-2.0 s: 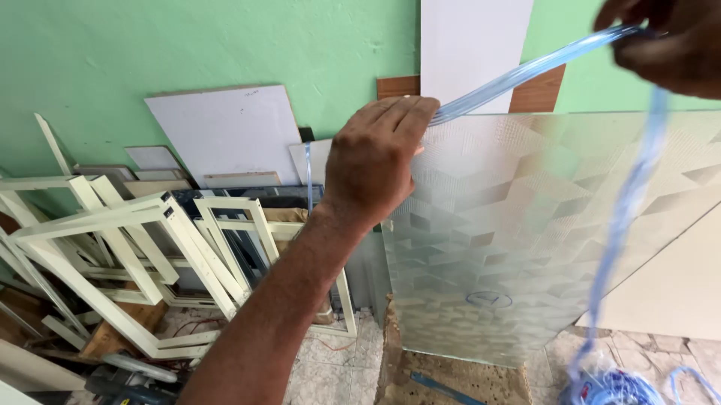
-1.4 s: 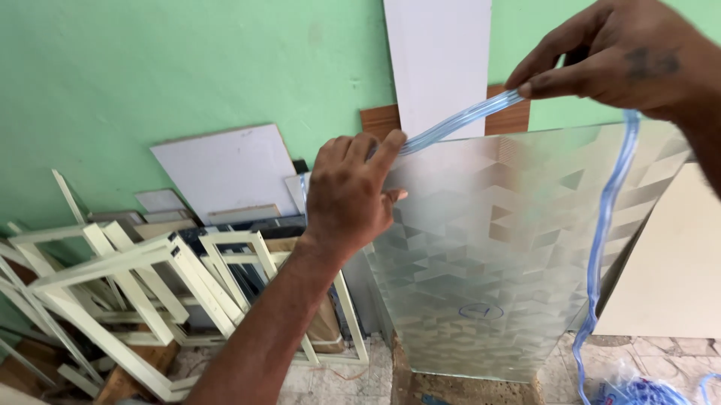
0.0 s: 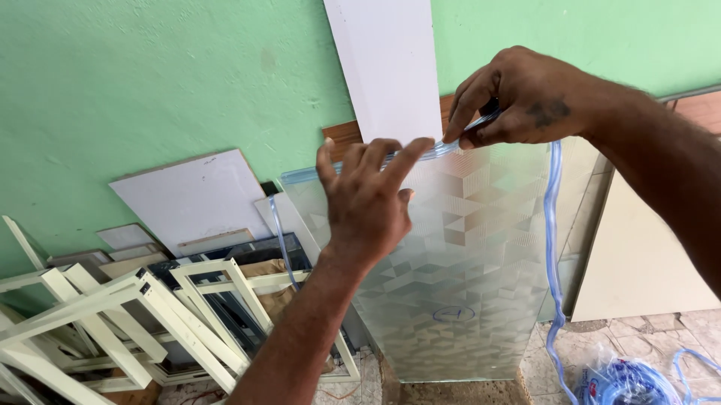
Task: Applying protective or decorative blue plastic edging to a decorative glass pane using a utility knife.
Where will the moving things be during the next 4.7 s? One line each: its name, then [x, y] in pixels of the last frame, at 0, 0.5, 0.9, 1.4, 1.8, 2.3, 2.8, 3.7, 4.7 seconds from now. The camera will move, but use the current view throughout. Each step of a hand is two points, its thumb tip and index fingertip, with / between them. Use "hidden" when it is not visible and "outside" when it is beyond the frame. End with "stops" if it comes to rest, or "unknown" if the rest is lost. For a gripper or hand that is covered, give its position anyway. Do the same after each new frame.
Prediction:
patterned frosted glass pane: [442, 256] [445, 254] [450, 261] [461, 265] [468, 268] [471, 265] [454, 266] [399, 262] [472, 340]
blue plastic edging strip: [447, 147] [489, 127] [512, 125] [550, 122] [574, 123] [580, 135] [560, 144] [616, 303] [590, 221]
left hand: [411, 190]/[427, 141] [472, 192]/[459, 123] [469, 196]/[472, 127] [521, 167]/[525, 123] [529, 174]/[561, 113] [530, 172]/[568, 116] [562, 162]/[548, 146] [481, 281]/[480, 281] [572, 213]/[572, 211]
right hand: [457, 148]/[442, 135] [516, 115]/[519, 104] [543, 109]/[541, 97] [557, 120]/[552, 111] [588, 117]/[580, 108] [610, 125]/[592, 126] [584, 143]/[577, 136] outside outside

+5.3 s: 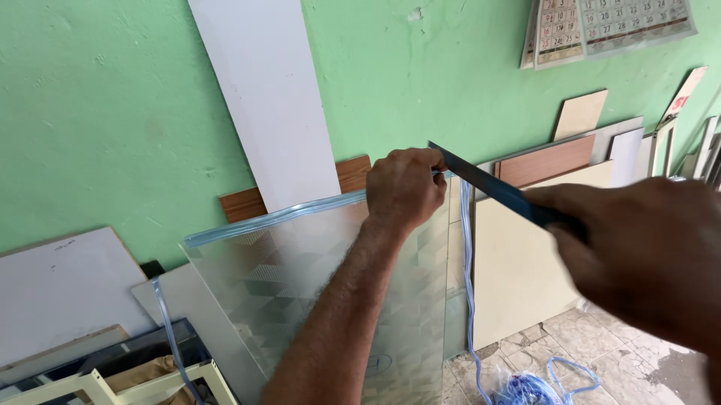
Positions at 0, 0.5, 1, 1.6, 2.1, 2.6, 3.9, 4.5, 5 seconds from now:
patterned frosted glass pane: [327, 281] [319, 287] [327, 294] [329, 298] [325, 295] [330, 293] [328, 283] [332, 291] [334, 291]
blue plastic edging strip: [460, 178] [460, 178] [464, 184] [462, 177] [461, 172] [465, 181] [462, 198] [451, 179] [455, 180]
blue hacksaw blade: [501, 192] [482, 175] [482, 181] [434, 149] [446, 127] [449, 160] [480, 186] [456, 124] [444, 140]
left hand: [442, 175]/[439, 172] [441, 175]/[441, 173] [441, 173]/[443, 171] [450, 181]/[442, 178] [445, 174]/[439, 175] [444, 172]/[436, 178] [437, 169]/[429, 171] [435, 180]/[427, 178] [439, 198]/[439, 174]
right hand: [553, 227]/[538, 201] [518, 192]/[495, 183] [532, 202]/[515, 198] [468, 179]/[465, 170] [483, 165]/[474, 143] [492, 188]/[478, 179] [529, 226]/[511, 213] [483, 181]/[469, 166] [468, 197]/[463, 181]

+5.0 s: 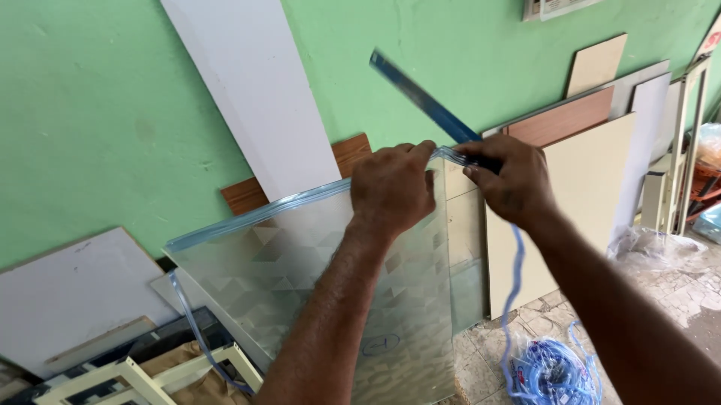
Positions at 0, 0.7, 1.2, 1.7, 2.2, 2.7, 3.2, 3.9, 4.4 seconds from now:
patterned frosted glass pane: [321, 276] [343, 292] [251, 326] outside outside outside outside [400, 398] [406, 398]
blue plastic edging strip: [447, 153] [444, 201] [354, 260] [272, 385] outside outside [356, 401] [368, 390] [379, 387]
blue hacksaw blade: [434, 109] [446, 258] [408, 323] [396, 308] [420, 365] [425, 353] [436, 340] stops
left hand: [428, 174]/[429, 147] [402, 180]/[397, 162] unknown
right hand: [463, 171]/[457, 153] [431, 289]/[441, 270] [383, 339]/[397, 328] [387, 343]/[393, 339] [409, 389]/[417, 375] [416, 368]/[422, 369] [424, 353]/[427, 350] stops

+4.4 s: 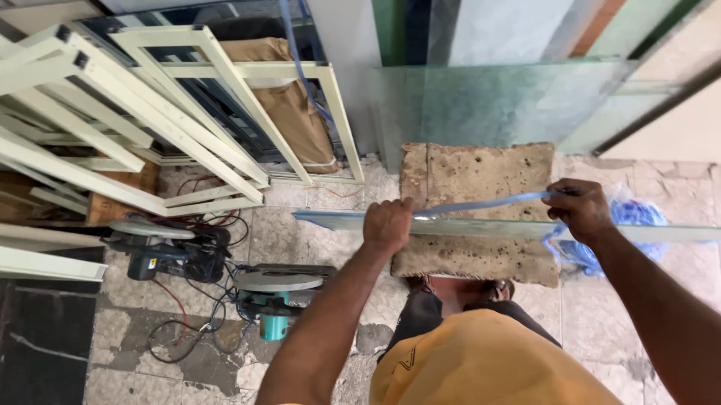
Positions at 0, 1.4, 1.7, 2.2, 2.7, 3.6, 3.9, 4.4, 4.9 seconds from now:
patterned frosted glass pane: [496, 228] [514, 237] [501, 235] [462, 229] [460, 219] [467, 220] [430, 216] [407, 216] [401, 217]
blue plastic edging strip: [473, 205] [498, 225] [471, 230] [449, 210] [473, 208] [491, 209] [479, 207] [495, 215] [492, 218]
blue hacksaw blade: [569, 192] [577, 179] [544, 207] [554, 182] [557, 171] [547, 184] [576, 183] [589, 183] [564, 191]
left hand: [398, 222]/[402, 210] [444, 234]/[446, 219] [413, 234]/[414, 225] [387, 221]/[387, 215] [421, 213]/[421, 203] [459, 217]/[454, 207] [419, 215]/[413, 205] [455, 230]/[453, 208] [461, 222]/[453, 211]
right hand: [547, 199]/[549, 196] [576, 223]/[572, 215] [543, 243]/[542, 225] [548, 212]/[555, 209] [550, 197]/[549, 187] [545, 211]/[543, 204] [568, 215]/[569, 209] [587, 211]/[591, 206] [570, 222]/[569, 214]

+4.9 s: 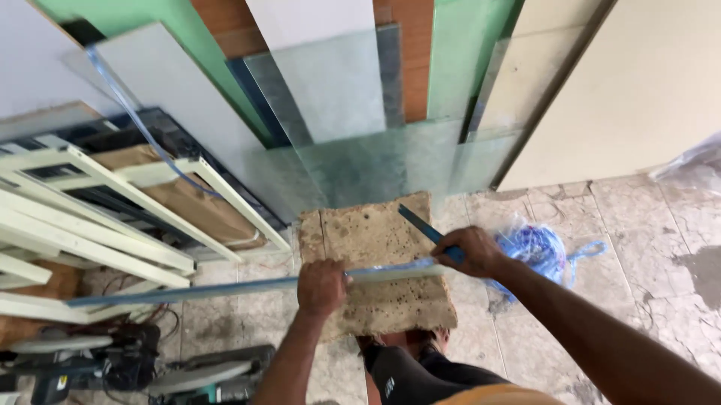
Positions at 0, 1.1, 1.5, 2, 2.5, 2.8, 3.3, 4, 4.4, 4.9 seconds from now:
patterned frosted glass pane: [293, 288] [288, 290] [286, 289] [284, 278] [283, 285] [289, 287] [285, 284] [274, 286] stops
blue plastic edging strip: [377, 270] [339, 286] [337, 284] [347, 267] [351, 274] [362, 275] [363, 277] [358, 274] stops
blue hacksaw blade: [430, 233] [432, 235] [435, 232] [435, 230] [460, 234] [468, 227] [471, 236] [467, 241] [471, 236] [474, 231]
left hand: [354, 279]/[344, 270] [393, 280]/[392, 271] [395, 288]/[392, 275] [415, 271]/[413, 259] [424, 276]/[424, 269] [431, 275]/[431, 267] [438, 274]/[438, 267] [460, 272]/[466, 265] [462, 269]/[463, 262] [461, 265]/[458, 262]
right hand: [441, 260]/[440, 253] [440, 264]/[439, 255] [443, 257]/[440, 253] [445, 255]/[443, 253] [469, 259]/[467, 253] [479, 258]/[476, 251] [481, 263]/[478, 258] [480, 270]/[478, 263] [481, 266]/[480, 262] [491, 266]/[488, 263]

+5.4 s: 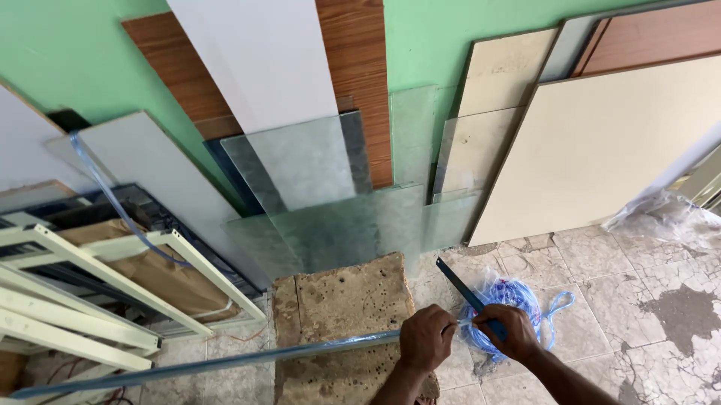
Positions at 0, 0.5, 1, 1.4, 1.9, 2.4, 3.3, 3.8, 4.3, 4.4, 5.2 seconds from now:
patterned frosted glass pane: [248, 360] [247, 357] [259, 356] [267, 353] [273, 351] [268, 348] [258, 353] [252, 354] stops
blue plastic edging strip: [344, 343] [343, 333] [349, 333] [352, 334] [357, 334] [355, 335] [352, 339] [354, 337] [352, 338] stops
blue hacksaw blade: [470, 297] [483, 247] [509, 270] [467, 302] [454, 314] [458, 324] [451, 281] [464, 270] [464, 333] [477, 360] [460, 326]
right hand: [479, 324]/[478, 319] [478, 337]/[468, 292] [500, 332]/[516, 305] [470, 359]/[483, 320] [471, 395]/[472, 345] [473, 397]/[472, 348] [467, 344]/[467, 300] [474, 325]/[467, 309] [483, 390]/[474, 336] outside/[487, 358] [483, 357]/[459, 311]

